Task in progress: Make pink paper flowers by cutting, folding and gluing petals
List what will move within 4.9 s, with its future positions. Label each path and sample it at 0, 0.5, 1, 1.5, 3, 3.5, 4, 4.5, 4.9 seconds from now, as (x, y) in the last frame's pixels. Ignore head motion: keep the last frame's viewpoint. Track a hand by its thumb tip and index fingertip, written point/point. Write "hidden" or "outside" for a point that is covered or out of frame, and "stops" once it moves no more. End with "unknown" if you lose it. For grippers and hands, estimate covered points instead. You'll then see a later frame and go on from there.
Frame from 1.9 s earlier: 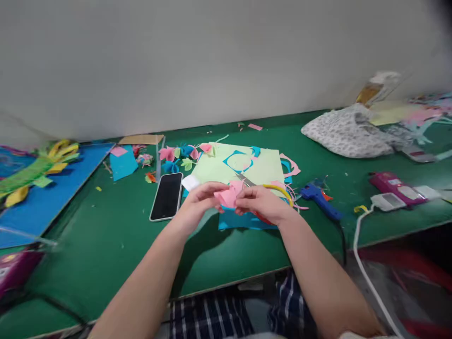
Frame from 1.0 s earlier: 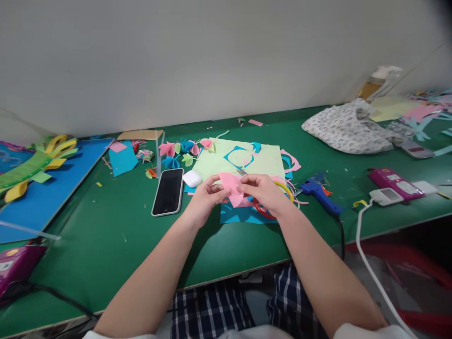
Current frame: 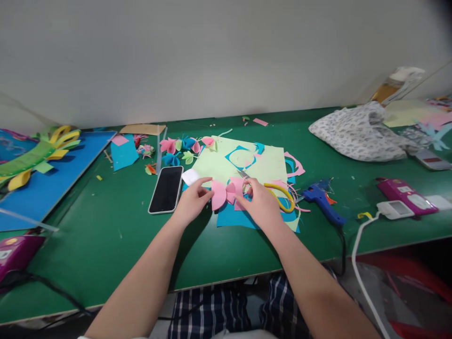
pink paper petal, quarter-folded: (235, 189) (235, 187) (228, 180) (228, 191) (231, 197) (230, 194) (231, 195) (231, 198) (236, 196)
left hand: (215, 193)/(214, 181) (228, 183)/(227, 183) (220, 187)/(219, 189) (231, 198)/(230, 200) (233, 206)/(222, 188) (234, 204)/(236, 199) (230, 206)/(238, 201) (232, 205)/(224, 194) (233, 205)/(238, 199)
right hand: (236, 195)/(243, 184) (241, 191)/(244, 181) (235, 191)/(241, 179) (238, 193)/(235, 193) (241, 195)/(240, 194) (239, 199)/(237, 197) (237, 201)/(235, 197) (241, 196)/(242, 194) (238, 199)/(238, 196)

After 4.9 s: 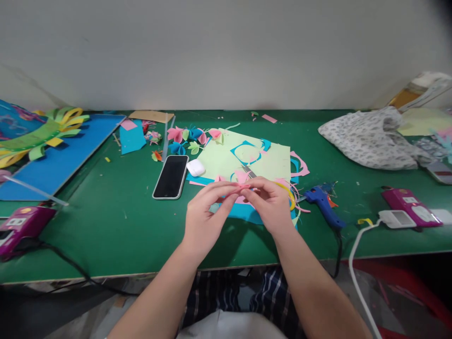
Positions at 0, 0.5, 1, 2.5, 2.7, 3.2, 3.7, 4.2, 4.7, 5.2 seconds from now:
pink paper petal, quarter-folded: (239, 188) (239, 189) (239, 191) (236, 190) (228, 191) (223, 200) (222, 202) (223, 203) (227, 198) (232, 190)
left hand: (235, 197)/(241, 192) (225, 195)/(231, 191) (229, 193)/(234, 194) (240, 193)/(232, 173) (233, 187)/(224, 172) (228, 198)/(218, 180) (228, 200)/(217, 184) (228, 198)/(216, 182) (229, 196)/(227, 198) (232, 186)/(229, 189)
right hand: (241, 191)/(241, 189) (244, 190)/(244, 188) (242, 195)/(241, 191) (242, 188)/(241, 191) (236, 191)/(237, 193) (229, 201)/(230, 207) (227, 205)/(228, 209) (228, 207)/(226, 209) (232, 199)/(231, 203) (238, 192)/(239, 195)

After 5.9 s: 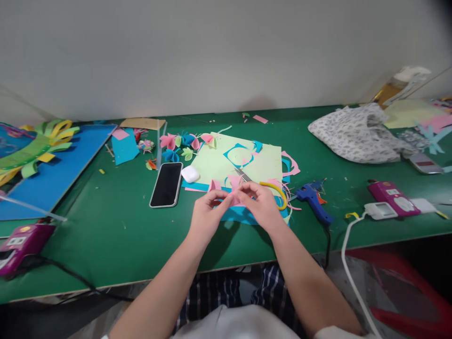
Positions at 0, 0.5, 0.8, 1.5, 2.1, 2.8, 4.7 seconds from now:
pink paper petal, quarter-folded: (234, 196) (242, 194) (249, 195) (234, 188) (229, 191) (229, 197) (232, 198)
blue hot glue gun: (312, 199) (312, 199) (312, 199) (328, 188) (296, 214) (288, 221) (288, 223)
left hand: (233, 197)/(232, 199) (245, 194)/(241, 196) (249, 192)/(245, 194) (233, 184)/(232, 185) (225, 194)/(226, 191) (224, 197)/(226, 195) (226, 198)/(231, 193)
right hand: (236, 193)/(236, 195) (246, 194)/(247, 197) (254, 196)/(252, 201) (320, 193)/(332, 189) (311, 230)/(277, 224) (308, 234)/(272, 233) (308, 234)/(276, 237)

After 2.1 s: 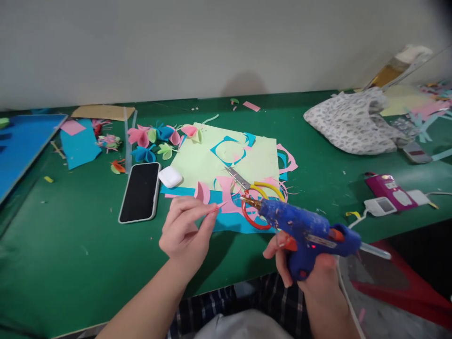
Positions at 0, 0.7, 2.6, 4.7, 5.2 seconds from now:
pink paper petal, quarter-folded: (220, 206) (220, 215) (223, 216) hidden hidden
blue hot glue gun: (308, 235) (300, 245) (297, 244) (296, 242) (295, 241)
left hand: (214, 209)/(215, 208) (213, 214)/(216, 214) (216, 216)/(223, 213) unknown
right hand: (335, 264)/(282, 245) (331, 271)/(277, 259) (325, 263)/(282, 262) (321, 256)/(282, 262) (318, 252)/(278, 264)

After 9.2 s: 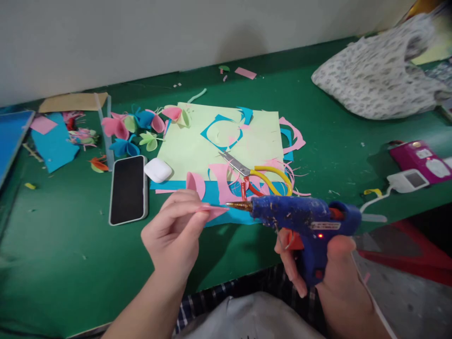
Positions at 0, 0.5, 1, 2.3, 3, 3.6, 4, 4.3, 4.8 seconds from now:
pink paper petal, quarter-folded: (213, 213) (216, 242) (192, 262) (152, 199) (165, 204) (167, 216) stops
pink paper petal, half-round: (196, 186) (196, 186) (196, 186) (192, 193) (204, 185) (199, 195) (196, 199) stops
blue hot glue gun: (308, 222) (338, 184) (320, 186) stops
left hand: (208, 210)/(210, 210) (213, 236)/(213, 235) (181, 251)/(181, 266) (150, 202)/(154, 197) (162, 206)/(165, 202) (164, 219)/(166, 224) (167, 219)/(165, 222) stops
right hand: (363, 252)/(287, 256) (316, 201)/(315, 198) (318, 197)/(330, 183) (183, 192)/(190, 195) (199, 186)/(203, 188) (198, 199)/(191, 197) (196, 202)/(187, 200) stops

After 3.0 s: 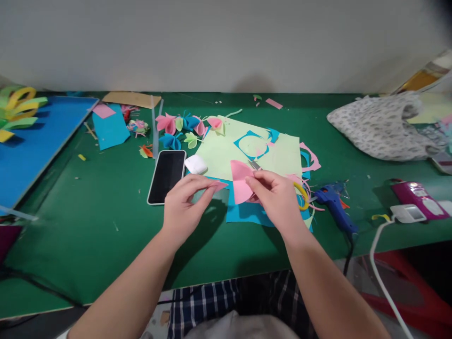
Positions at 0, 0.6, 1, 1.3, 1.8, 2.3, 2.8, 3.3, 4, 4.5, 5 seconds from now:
pink paper petal, quarter-folded: (218, 187) (222, 196) (223, 197) (223, 196) (224, 196) (226, 196) (226, 199) (223, 199) stops
pink paper petal, half-round: (242, 182) (240, 188) (239, 190) (239, 190) (237, 191) (235, 192) (235, 193) (236, 194) (234, 194) (232, 195) (230, 198)
left hand: (215, 189)/(220, 186) (215, 199)/(226, 200) (217, 200)/(224, 199) (217, 199)/(224, 199) (216, 200)/(224, 198) (220, 197)/(227, 196) (220, 204)/(228, 202) (215, 207)/(226, 204) (216, 207)/(227, 204) (219, 207)/(226, 202) (220, 207)/(227, 203)
right hand: (248, 178)/(247, 182) (251, 186)/(242, 185) (250, 188)/(242, 186) (250, 188)/(242, 184) (249, 189)/(241, 185) (243, 191)/(236, 189) (243, 196)/(231, 190) (243, 196)/(228, 191) (243, 198)/(225, 193) (242, 199)/(224, 192) (243, 201)/(223, 191)

